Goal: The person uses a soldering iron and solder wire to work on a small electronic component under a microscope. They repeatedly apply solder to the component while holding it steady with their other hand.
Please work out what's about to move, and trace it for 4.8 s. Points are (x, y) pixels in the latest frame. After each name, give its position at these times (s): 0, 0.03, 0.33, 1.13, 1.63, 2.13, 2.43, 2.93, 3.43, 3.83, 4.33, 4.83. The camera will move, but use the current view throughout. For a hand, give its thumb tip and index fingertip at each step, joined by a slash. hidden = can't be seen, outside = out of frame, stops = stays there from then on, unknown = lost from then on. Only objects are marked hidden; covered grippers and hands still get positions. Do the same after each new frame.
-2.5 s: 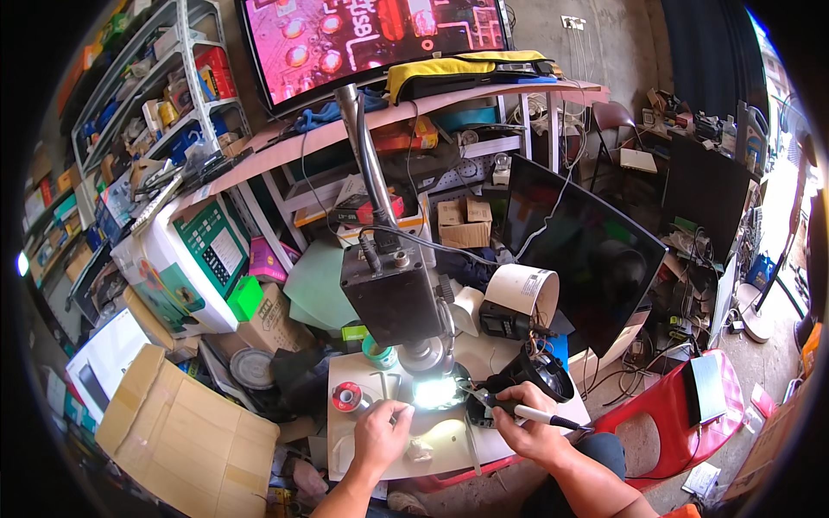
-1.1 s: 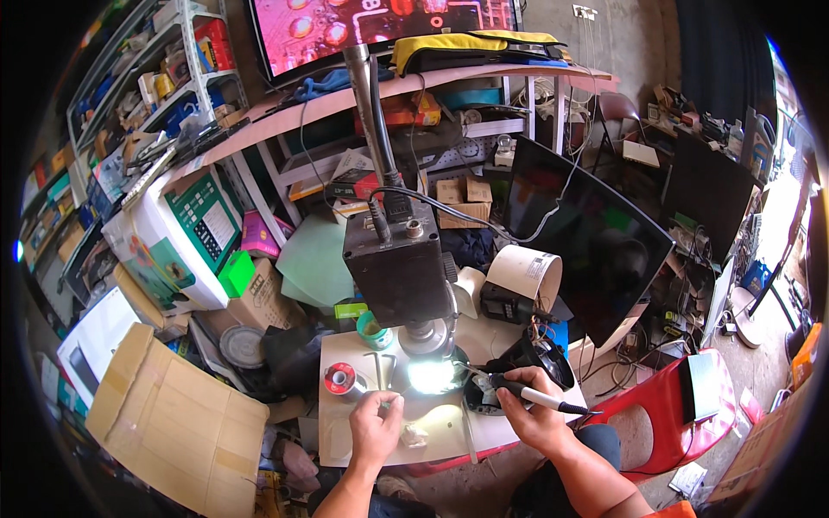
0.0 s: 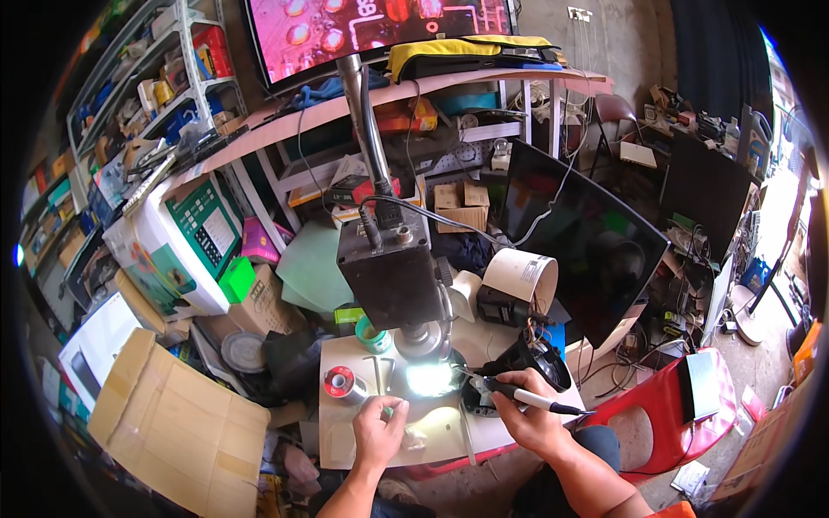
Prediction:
white and black soldering iron: (525, 396) (525, 398) (534, 393) (520, 383) (515, 383) (511, 387) (503, 388) stops
small green spool of solder wick: (387, 413) (388, 415) (390, 410) (403, 398) (403, 395) hidden hidden hidden hidden hidden hidden hidden
left hand: (404, 407)/(399, 406) (404, 408)/(399, 406) (406, 404)/(402, 404) (417, 395)/(412, 391) stops
right hand: (496, 395)/(504, 380) (495, 396)/(503, 380) (502, 396)/(511, 379) (487, 387)/(493, 371) (480, 388)/(488, 377) (482, 393)/(492, 381) (471, 392)/(480, 383) stops

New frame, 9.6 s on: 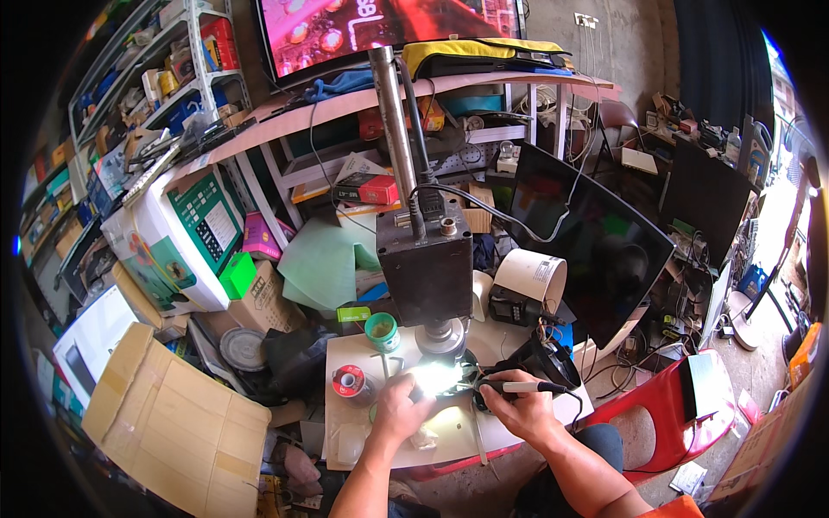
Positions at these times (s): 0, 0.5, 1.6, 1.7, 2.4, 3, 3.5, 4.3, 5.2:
white and black soldering iron: (510, 386) (510, 386) (527, 387) (533, 387) (540, 389) (546, 390) (550, 391) (528, 396) (534, 392)
small green spool of solder wick: hidden hidden (406, 392) (393, 389) hidden hidden (377, 410) hidden hidden
left hand: (429, 392)/(420, 389) (429, 392)/(419, 391) (419, 388)/(415, 385) (407, 383)/(403, 380) (423, 398)/(422, 381) (438, 403)/(433, 388) (447, 406)/(433, 389) (439, 405)/(425, 390) (421, 386)/(419, 382)
right hand: (480, 392)/(489, 381) (481, 392)/(490, 381) (495, 388)/(504, 376) (501, 387)/(509, 373) unknown

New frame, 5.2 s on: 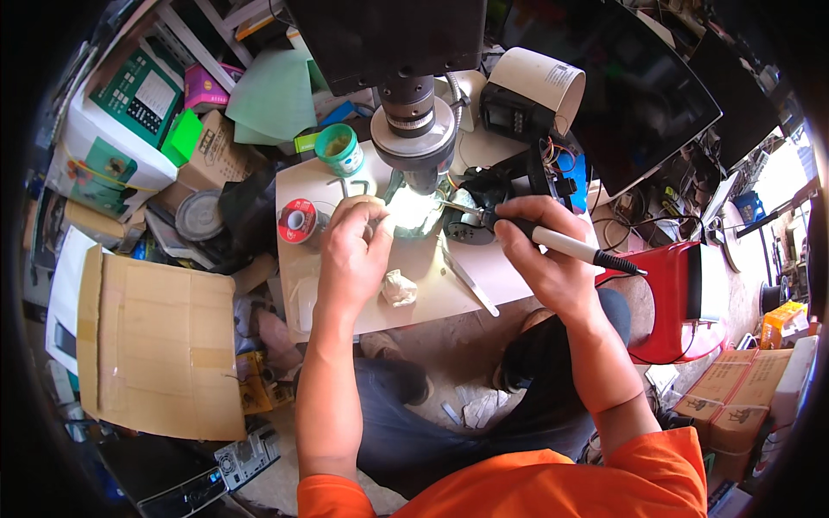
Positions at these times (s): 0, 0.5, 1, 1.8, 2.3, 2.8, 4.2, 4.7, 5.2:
white and black soldering iron: (541, 236) (517, 240) (513, 235) (517, 236) (520, 234) (521, 235) (520, 237) (527, 237) (528, 236)
left hand: (389, 220)/(385, 214) (373, 216)/(368, 215) (383, 211)/(378, 208) (382, 218)/(379, 206) (388, 217)/(386, 212) (387, 219)/(385, 210) (385, 215)/(384, 209) (393, 217)/(392, 213) (392, 217)/(390, 217)
right hand: (500, 232)/(506, 211) (478, 239)/(487, 220) (478, 232)/(486, 217) (480, 231)/(492, 217) (483, 231)/(494, 216) (486, 231)/(494, 219) (483, 230)/(494, 217) (490, 228)/(501, 216) (491, 231)/(502, 218)

